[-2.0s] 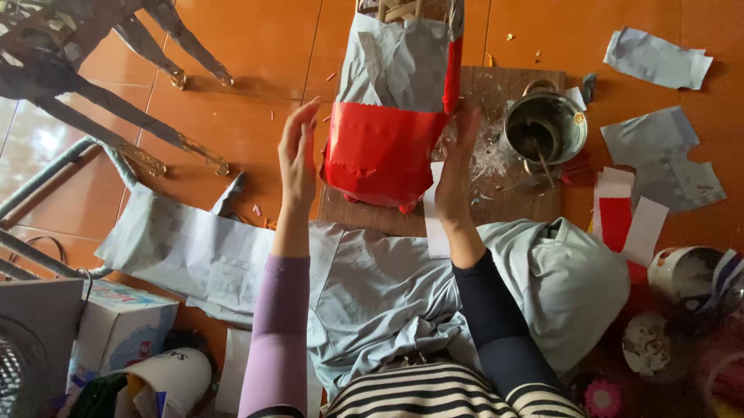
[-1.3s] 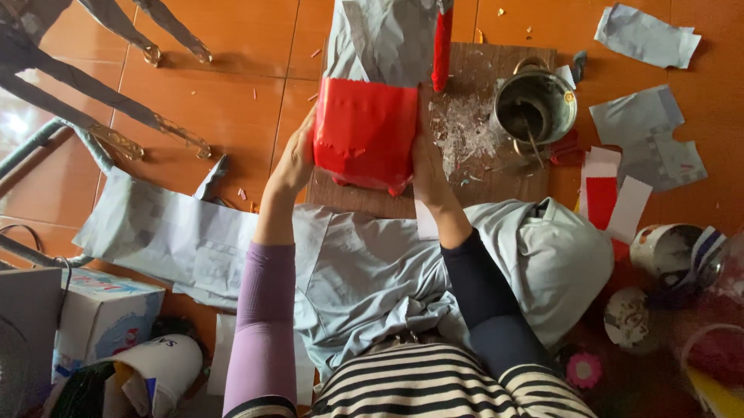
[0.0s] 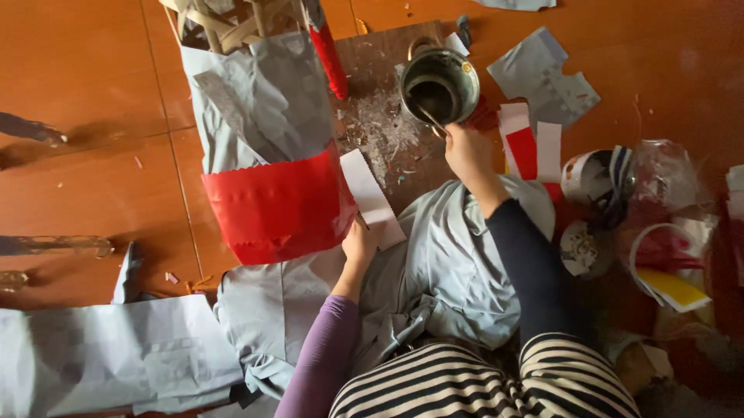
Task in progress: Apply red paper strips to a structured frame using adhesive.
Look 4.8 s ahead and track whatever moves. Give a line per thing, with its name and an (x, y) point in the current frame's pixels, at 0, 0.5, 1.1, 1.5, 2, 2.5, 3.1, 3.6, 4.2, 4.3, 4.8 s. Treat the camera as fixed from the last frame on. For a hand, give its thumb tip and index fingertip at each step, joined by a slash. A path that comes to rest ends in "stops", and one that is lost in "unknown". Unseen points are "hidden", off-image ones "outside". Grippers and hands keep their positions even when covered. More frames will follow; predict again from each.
thin glue brush: (432, 121) (419, 129) (360, 170) (395, 223) (415, 236) (363, 162) (388, 166) (430, 123) (439, 188) stops
red paper strip with white back: (370, 195) (366, 191) (361, 191) (359, 184) (359, 179) (363, 179) (370, 192) (367, 212) (331, 222) (332, 226) (325, 256)
left hand: (384, 225)/(355, 205) (369, 217)/(368, 213) (366, 218)/(366, 213) (361, 216)/(363, 207) (357, 210)/(364, 206) (361, 215)/(373, 211) (365, 222)/(376, 218) (364, 219)/(373, 214) (335, 215)/(344, 212) (333, 219)/(343, 218) (338, 253)/(331, 245)
right hand: (448, 135)/(447, 127) (440, 151)/(429, 155) (388, 189)/(374, 176) (427, 243)/(415, 235) (439, 256)/(437, 256) (378, 192)/(366, 174) (396, 196)/(388, 179) (428, 143)/(425, 127) (363, 248)/(348, 237) (360, 245)/(351, 242) (350, 237)/(348, 232)

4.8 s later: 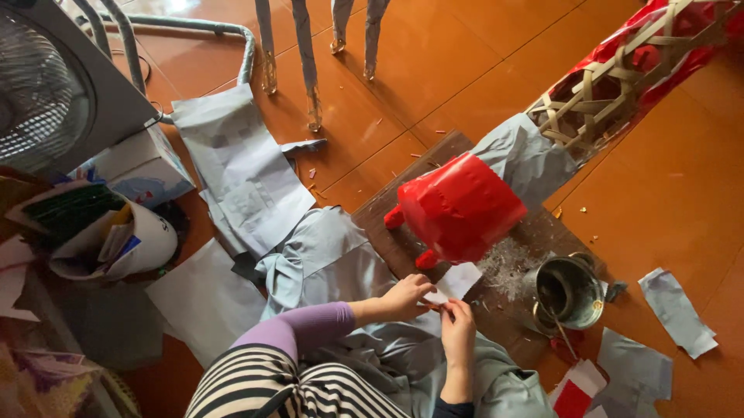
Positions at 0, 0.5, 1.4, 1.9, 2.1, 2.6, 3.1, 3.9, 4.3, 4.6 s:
bamboo horse frame with red and grey paper: (509, 174) (509, 174) (509, 174) (509, 174) (509, 174) (509, 174) (509, 174) (504, 213) stops
red paper strip with white back: (453, 284) (468, 293) (504, 224) (502, 225) (498, 225) (497, 224) (487, 226) (499, 223) (506, 231) (514, 232)
left hand: (429, 304)/(432, 295) (447, 297)/(452, 286) (446, 161)/(437, 182) (447, 168)/(437, 185) (447, 178)/(430, 191) (452, 196)/(439, 202) (442, 202)/(444, 205) (426, 215)/(438, 212) (419, 210)/(424, 219) (402, 205)/(412, 208)
right hand: (444, 307)/(446, 304) (471, 302)/(471, 290) (542, 273)/(521, 275) (529, 275)/(509, 288) (518, 274)/(500, 285) (507, 269)/(500, 261) (483, 268)/(499, 256) (451, 281)/(495, 261) (473, 273)/(498, 259) (486, 301)/(504, 293)

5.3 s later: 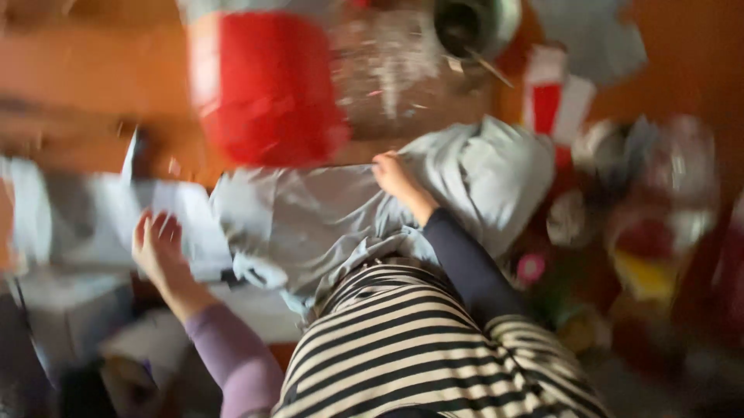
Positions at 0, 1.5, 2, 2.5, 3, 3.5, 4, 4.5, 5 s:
long grey paper sheet: (105, 226) hidden (92, 211) stops
right hand: (375, 166)/(376, 161) (404, 138)/(405, 132) (401, 136)/(402, 131) (384, 165)/(380, 153) (351, 142)/(353, 136) (493, 110)/(497, 104) (481, 124)/(500, 105) (509, 118)/(511, 117) (498, 127)/(503, 127)

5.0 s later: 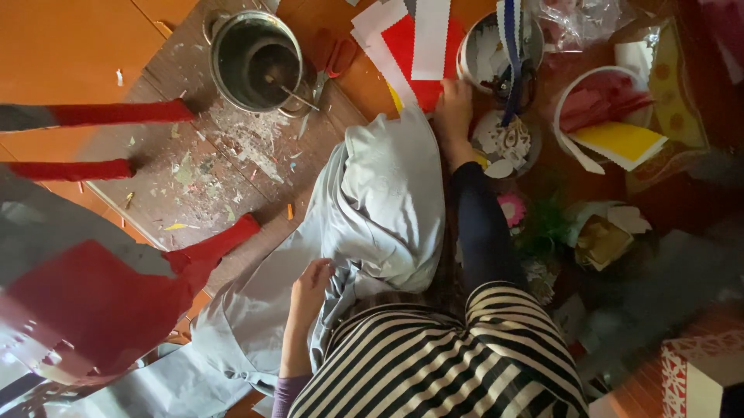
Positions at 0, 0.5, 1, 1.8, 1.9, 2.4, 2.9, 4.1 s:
thin glue brush: (296, 96) (296, 96) (296, 96) (296, 96) (296, 96) (296, 96) (296, 96) (295, 59)
red paper strip with pale back: (401, 46) (406, 38) (434, 14) (289, 166) (254, 210) (205, 233) (204, 236) (290, 181)
white-backed paper strip: hidden hidden hidden hidden hidden (296, 237) (405, 48) (416, 30)
left hand: (326, 269)/(329, 261) (328, 267)/(329, 261) (328, 266)/(331, 258) (318, 235)/(290, 209) (326, 227)/(282, 195) (283, 210)/(262, 190) (256, 217)/(248, 202) (332, 190)/(335, 183)
right hand: (434, 92)/(439, 88) (413, 79)/(418, 62) (441, 50)/(445, 24) (363, 142)/(350, 105) (337, 179)/(320, 138) (333, 210)/(303, 176) (426, 63)/(422, 38) (337, 70)/(323, 53)

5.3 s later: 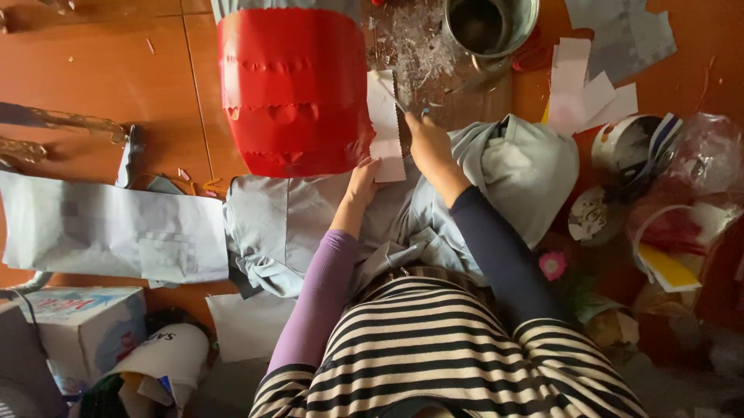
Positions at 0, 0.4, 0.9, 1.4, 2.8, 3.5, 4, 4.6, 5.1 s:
thin glue brush: (393, 96) (412, 190) (425, 162) (380, 102) (530, 58) stops
red paper strip with pale back: (385, 125) (383, 118) (384, 120) (378, 124) (391, 132) (392, 174) (391, 201) (340, 26) (324, 15)
left hand: (380, 160)/(384, 155) (373, 155)/(380, 152) (369, 151)/(383, 146) (371, 159)/(385, 156) (379, 145)/(391, 140) (403, 197)/(399, 193) (340, 270)/(342, 258) (162, 10)/(215, 46) (246, 11)/(261, 48)
right hand: (420, 135)/(409, 117) (439, 210)/(431, 200) (449, 197)/(444, 190) (400, 137)/(398, 127) (411, 186)/(403, 174) (410, 193)/(413, 163) (455, 156)/(447, 144) (459, 26)/(443, 28) (408, 41)/(395, 43)

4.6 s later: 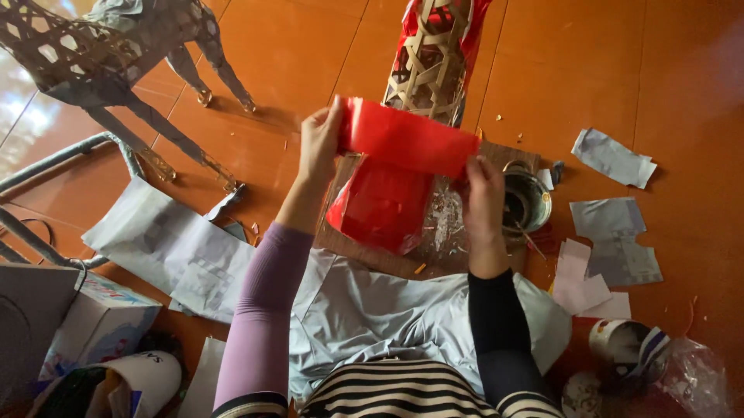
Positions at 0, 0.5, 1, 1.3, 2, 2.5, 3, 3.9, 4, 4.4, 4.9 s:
bamboo horse frame with red and grey paper: (413, 104) (413, 104) (413, 104) (413, 104) (413, 104) (422, 116) (429, 103) (439, 92) (433, 92) (413, 111) (413, 111)
red paper strip with pale back: (409, 139) (400, 142) (397, 136) (399, 140) (386, 140) (384, 143) (386, 126) (411, 102) (409, 105) (400, 126) (400, 126)
left hand: (337, 100)/(348, 123) (362, 125)/(359, 145) (356, 133)/(355, 130) (350, 144)/(364, 130) (324, 142)/(355, 147) (344, 181)/(347, 181) (325, 160)/(323, 159) (374, 199)/(370, 196) (366, 202)/(362, 199) (373, 272)/(370, 275) (392, 290)/(386, 290)
right hand: (472, 160)/(463, 160) (443, 167)/(435, 168) (436, 163)/(440, 153) (433, 163)/(444, 141) (426, 188)/(435, 166) (399, 239)/(411, 209) (401, 231)/(402, 227) (497, 251)/(502, 231) (556, 260)/(560, 246) (563, 261)/(566, 260) (555, 262)/(569, 262)

